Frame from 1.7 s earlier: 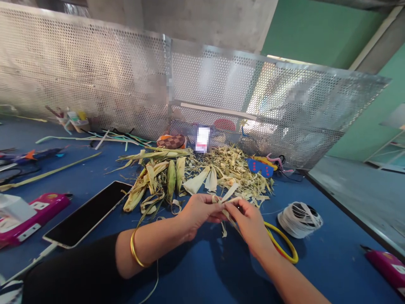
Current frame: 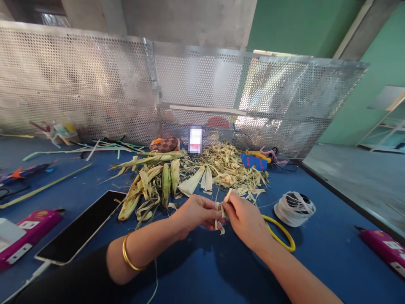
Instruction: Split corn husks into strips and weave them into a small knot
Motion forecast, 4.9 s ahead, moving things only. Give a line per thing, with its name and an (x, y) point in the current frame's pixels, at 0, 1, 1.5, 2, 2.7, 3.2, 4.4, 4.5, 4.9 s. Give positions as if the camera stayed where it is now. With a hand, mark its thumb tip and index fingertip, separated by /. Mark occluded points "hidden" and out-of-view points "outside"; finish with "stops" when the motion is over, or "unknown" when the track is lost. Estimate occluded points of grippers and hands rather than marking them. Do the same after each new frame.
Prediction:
knotted pale corn husk strips: (221, 209) (214, 200) (214, 201) (217, 202) (220, 209) (225, 218) (216, 206) (214, 204) (214, 202)
left hand: (228, 217)/(227, 216) (218, 198)/(217, 202) (218, 198)/(217, 201) (220, 206)/(222, 209) (219, 214)/(222, 221) (224, 223)/(228, 228) (225, 202)/(218, 211) (223, 200)/(217, 209) (221, 206)/(215, 213)
right hand: (225, 202)/(225, 208) (227, 205)/(221, 209) (229, 194)/(228, 193) (221, 202)/(224, 209) (219, 211)/(220, 206) (224, 204)/(227, 213) (225, 204)/(228, 210) (229, 200)/(227, 201) (214, 220)/(205, 218)

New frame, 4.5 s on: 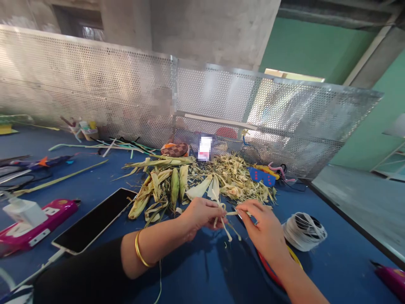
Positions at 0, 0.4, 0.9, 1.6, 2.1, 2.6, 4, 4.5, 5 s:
knotted pale corn husk strips: (223, 215) (223, 212) (223, 216) (225, 220) (224, 237) (229, 234) (226, 218) stops
left hand: (232, 212)/(226, 219) (230, 217)/(224, 223) (231, 213)/(226, 221) (233, 216)/(228, 220) (238, 242)/(232, 247) (243, 236)/(236, 242) (236, 215)/(228, 221) (234, 215)/(227, 216) (237, 210)/(229, 224)
right hand: (238, 212)/(235, 213) (223, 231)/(213, 227) (215, 250)/(205, 245) (236, 215)/(235, 224) (223, 219)/(223, 224) (236, 208)/(234, 212) (223, 235)/(212, 232) (231, 222)/(236, 236) (238, 207)/(236, 215)

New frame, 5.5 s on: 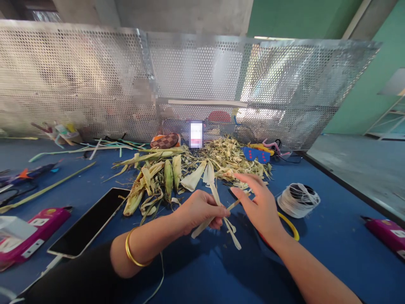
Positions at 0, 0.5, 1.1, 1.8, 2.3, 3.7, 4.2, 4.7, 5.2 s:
knotted pale corn husk strips: (225, 214) (226, 221) (222, 209) (218, 195) (217, 195) (225, 208) (224, 207) (225, 211) (216, 200)
left hand: (236, 213)/(226, 218) (242, 224)/(226, 230) (232, 203)/(228, 211) (224, 195)/(221, 190) (223, 195)/(218, 189) (234, 207)/(227, 209) (230, 206)/(228, 212) (231, 209)/(229, 220) (219, 199)/(221, 204)
right hand: (232, 189)/(231, 179) (223, 195)/(225, 204) (232, 188)/(232, 194) (221, 212)/(214, 213) (227, 207)/(215, 198) (231, 194)/(231, 203) (232, 191)/(227, 193) (231, 193)/(231, 198) (223, 203)/(219, 204)

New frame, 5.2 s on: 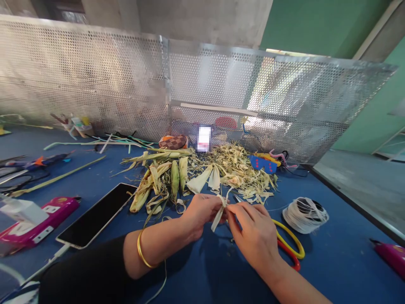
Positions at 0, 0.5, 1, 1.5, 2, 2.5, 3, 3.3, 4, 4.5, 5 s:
knotted pale corn husk strips: (224, 205) (223, 204) (230, 205) (229, 205) (221, 199) (231, 208) (228, 204) (229, 207) (228, 206) (230, 214) (235, 223)
left hand: (227, 204)/(228, 210) (232, 199)/(230, 205) (237, 202)/(235, 203) (234, 203)/(231, 203) (226, 194)/(222, 195) (239, 208)/(237, 215) (232, 202)/(228, 205) (233, 206)/(229, 205) (230, 208)/(229, 210) (228, 213)/(233, 220) (229, 223)/(233, 227)
right hand: (231, 209)/(227, 210) (231, 210)/(225, 207) (238, 201)/(236, 206) (231, 200)/(235, 210) (239, 210)/(222, 205) (236, 203)/(238, 210) (240, 200)/(237, 201) (238, 199)/(233, 202) (232, 206)/(234, 203) (232, 205)/(229, 211) (233, 206)/(236, 214)

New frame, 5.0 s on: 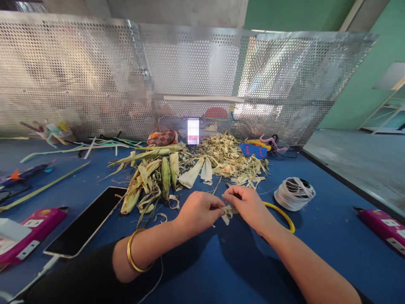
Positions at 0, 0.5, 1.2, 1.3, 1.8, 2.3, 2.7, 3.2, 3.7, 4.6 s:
knotted pale corn husk strips: (227, 211) (219, 195) (221, 200) (222, 203) (226, 209) (227, 216) (220, 203) (213, 198) (213, 197) (211, 195)
left hand: (221, 212)/(226, 216) (219, 196)/(219, 198) (223, 201)/(222, 209) (222, 202)/(220, 213) (226, 214)/(224, 220) (236, 217)/(231, 222) (229, 202)/(224, 208) (224, 194)/(217, 202) (223, 192)/(217, 199) (223, 188)/(216, 195)
right hand: (223, 195)/(227, 203) (226, 195)/(230, 193) (225, 196)/(219, 193) (224, 196)/(220, 201) (223, 193)/(225, 200) (220, 193)/(223, 200) (225, 193)/(227, 201) (218, 206)/(209, 206) (215, 207)/(209, 208) (221, 204)/(218, 195)

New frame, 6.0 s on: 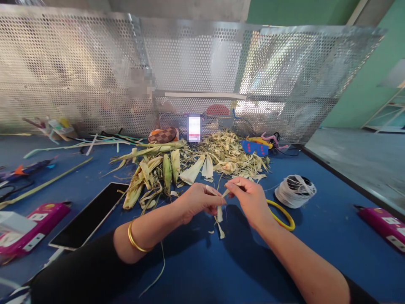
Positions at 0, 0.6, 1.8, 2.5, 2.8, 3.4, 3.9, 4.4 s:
knotted pale corn husk strips: (221, 201) (221, 201) (221, 197) (220, 199) (218, 191) (215, 184) (219, 187) (220, 187)
left hand: (228, 202)/(224, 203) (231, 194)/(221, 204) (227, 185)/(224, 200) (229, 196)/(222, 201) (224, 190)/(222, 192) (218, 181)/(217, 181) (225, 185)/(222, 190) (222, 180)/(223, 191)
right hand: (227, 184)/(226, 189) (227, 185)/(222, 184) (227, 184)/(228, 190) (229, 184)/(228, 185) (220, 206)/(208, 203) (226, 193)/(223, 185) (223, 195)/(224, 204) (223, 189)/(224, 198)

